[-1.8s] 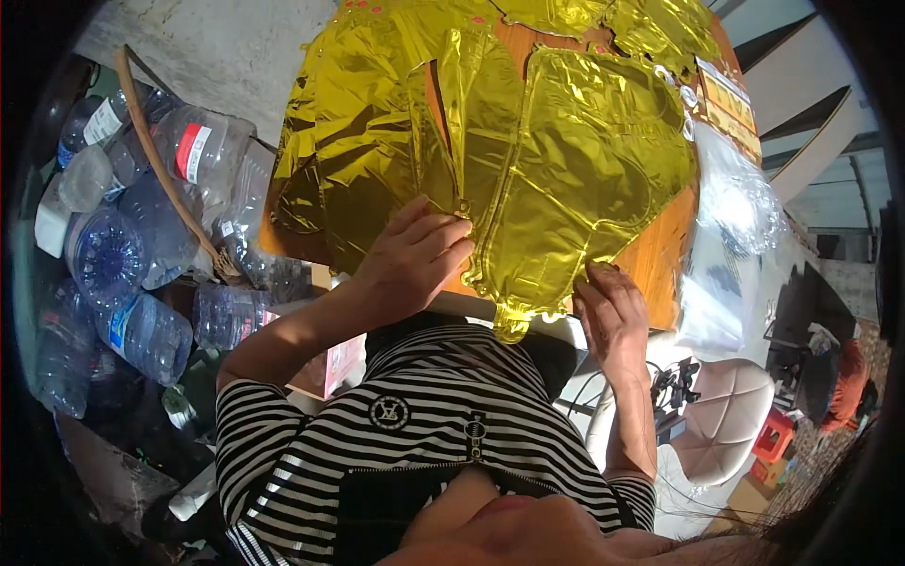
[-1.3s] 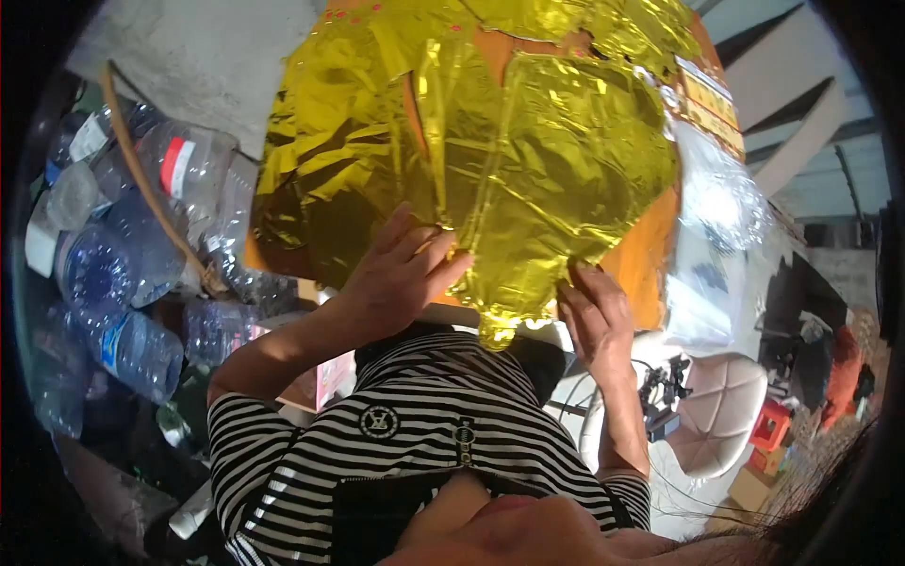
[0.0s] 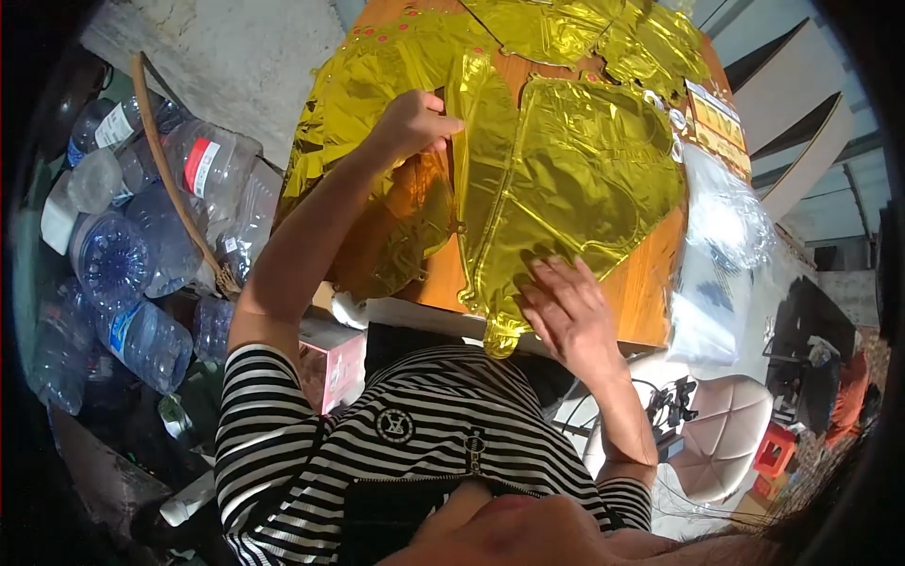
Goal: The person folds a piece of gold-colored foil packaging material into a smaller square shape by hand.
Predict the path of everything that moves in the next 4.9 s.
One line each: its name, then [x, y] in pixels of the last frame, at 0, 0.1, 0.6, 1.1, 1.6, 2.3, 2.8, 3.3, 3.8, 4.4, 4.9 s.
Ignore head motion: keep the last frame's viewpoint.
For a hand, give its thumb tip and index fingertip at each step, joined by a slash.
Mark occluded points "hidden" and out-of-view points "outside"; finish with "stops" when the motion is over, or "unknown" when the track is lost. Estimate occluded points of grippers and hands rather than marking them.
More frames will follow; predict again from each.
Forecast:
gold foil balloon: [554, 195] [554, 197] [555, 191] [556, 189] [569, 202] [578, 210] [585, 211] stops
left hand: [460, 120]/[436, 133] [460, 120]/[439, 129] [471, 114]/[452, 119] [477, 113]/[459, 115] [558, 145]/[546, 136] [519, 197]/[543, 165] [532, 220]/[558, 181] [538, 232]/[562, 185] [560, 206]/[574, 162] stops
right hand: [531, 310]/[529, 284] [519, 299]/[512, 271] [505, 243]/[490, 225] [505, 243]/[487, 224] [517, 286]/[507, 259] [506, 291]/[502, 264] [502, 328]/[501, 294] [501, 328]/[502, 298] [508, 329]/[511, 294] [549, 306]/[565, 269] [550, 306]/[565, 269]

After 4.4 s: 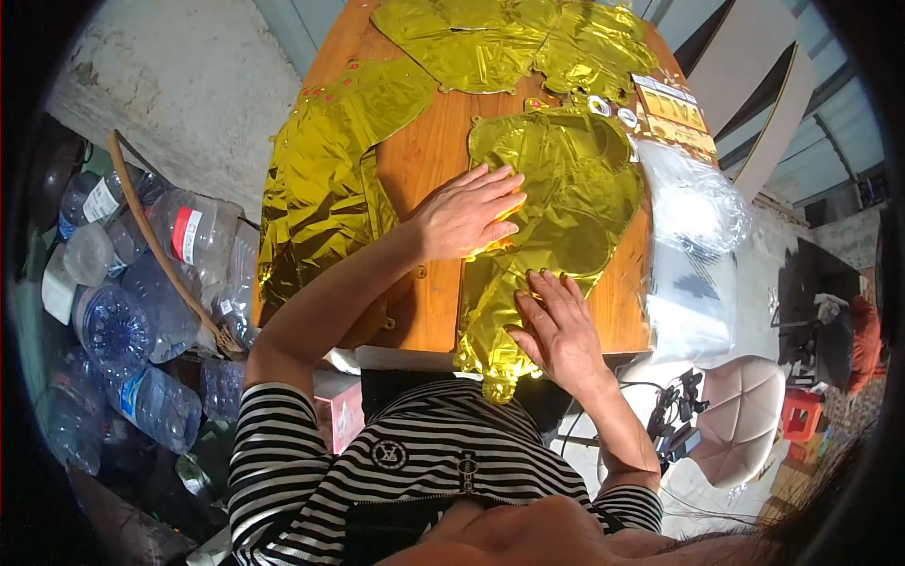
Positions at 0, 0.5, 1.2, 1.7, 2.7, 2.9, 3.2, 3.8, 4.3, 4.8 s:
gold foil balloon: [540, 233] [540, 236] [535, 232] [549, 231] [540, 231] [544, 233] [546, 232] [541, 238] [525, 242] [515, 238]
left hand: [511, 232]/[519, 195] [510, 235]/[520, 194] [510, 234]/[524, 196] [530, 209]/[542, 171] [534, 218]/[531, 171] stops
right hand: [515, 333]/[524, 295] [517, 333]/[525, 295] [472, 368]/[466, 315] [471, 370]/[469, 317] [464, 371]/[461, 319] [470, 369]/[466, 318] [599, 233]/[613, 210] [628, 170]/[638, 177] [532, 113]/[531, 124] [540, 250]/[560, 202]

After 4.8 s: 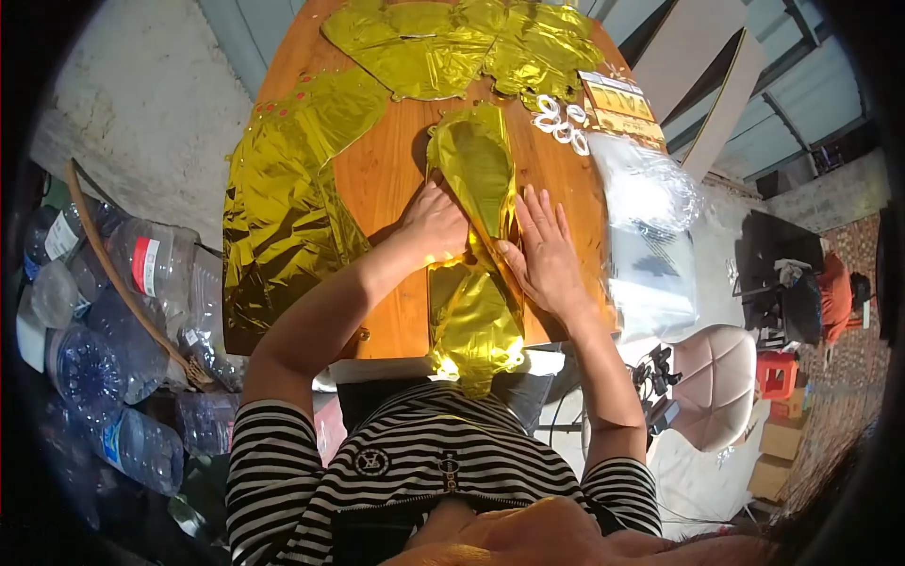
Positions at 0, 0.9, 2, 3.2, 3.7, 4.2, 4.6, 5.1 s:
left hand: [479, 222]/[491, 187] [472, 231]/[490, 189] [450, 191]/[446, 186] [502, 203]/[503, 173] [506, 185]/[509, 158] [503, 186]/[509, 157] [505, 184]/[510, 153] [506, 219]/[513, 189]
right hand: [502, 247]/[518, 200] [510, 198]/[519, 159] unknown

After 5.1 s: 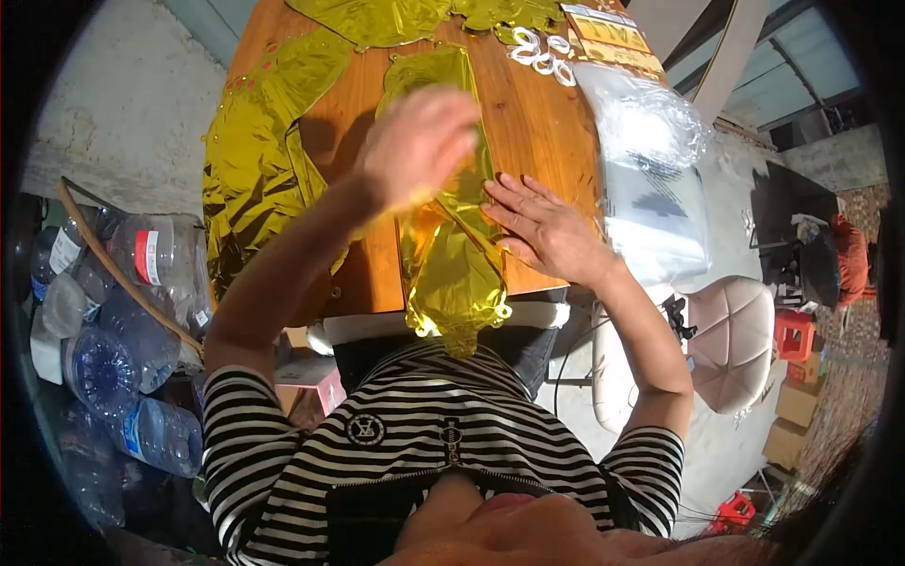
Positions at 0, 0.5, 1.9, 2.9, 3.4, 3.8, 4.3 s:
gold foil balloon: [445, 195] [442, 186] [432, 187] [441, 210] [441, 215] [439, 226] [437, 221]
left hand: [469, 153]/[476, 120] [486, 300]/[492, 253] [444, 287]/[453, 246] [395, 315]/[408, 298] [400, 311]/[414, 290] [402, 321]/[422, 298] [406, 314]/[428, 286]
right hand: [505, 246]/[490, 205] [497, 181]/[473, 173] [528, 250]/[511, 230] [516, 307]/[495, 263] [515, 317]/[484, 229] [500, 261]/[478, 203] [468, 239]/[437, 201]

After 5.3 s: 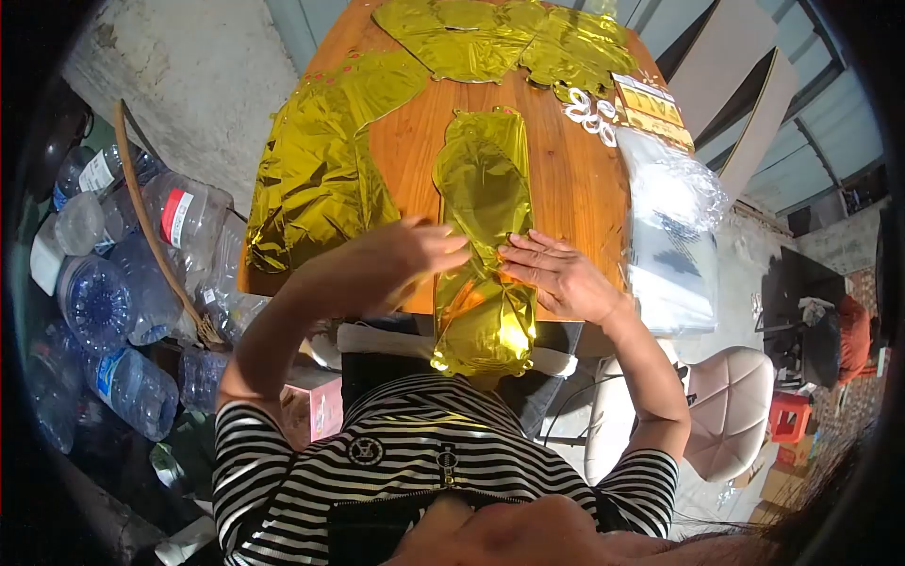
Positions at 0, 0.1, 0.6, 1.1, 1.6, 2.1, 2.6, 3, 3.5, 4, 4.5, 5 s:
gold foil balloon: [485, 241] [484, 242] [483, 240] [493, 186] [493, 178] [500, 170] [495, 180] [488, 177] [493, 178] [489, 178] [483, 176] [479, 171]
left hand: [424, 287]/[469, 255] [463, 256]/[501, 222] [501, 229]/[522, 201] [496, 194]/[519, 193] [497, 198]/[514, 196] [449, 150]/[460, 144] [455, 216]/[442, 229] [453, 210]/[441, 224] [454, 218]/[444, 204] [445, 221]/[433, 198] [444, 232]/[429, 199] [484, 280]/[489, 219]
right hand: [541, 290]/[505, 267] [541, 290]/[505, 268] [527, 315]/[490, 291] [519, 206]/[514, 219] [530, 185]/[509, 199] [537, 179]/[515, 192] [539, 169]/[523, 198] [530, 172]/[533, 177] [535, 230]/[544, 202] [530, 222]/[543, 213] [522, 212]/[536, 221] [521, 190]/[530, 205]

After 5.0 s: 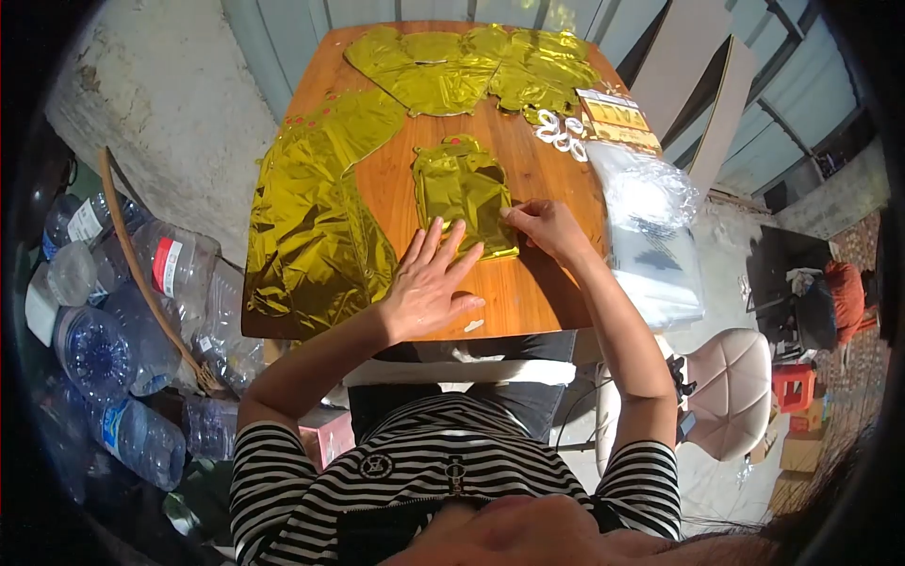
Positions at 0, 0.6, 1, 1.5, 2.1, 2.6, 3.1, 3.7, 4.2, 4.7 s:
right hand: [503, 214]/[513, 227] [480, 195]/[486, 199] [477, 191]/[484, 193] [477, 185]/[487, 190] [483, 186]/[489, 184] [514, 223]/[520, 208] [494, 193]/[499, 199] [484, 197]/[493, 203] [488, 199]/[511, 207] [512, 233]/[513, 245]

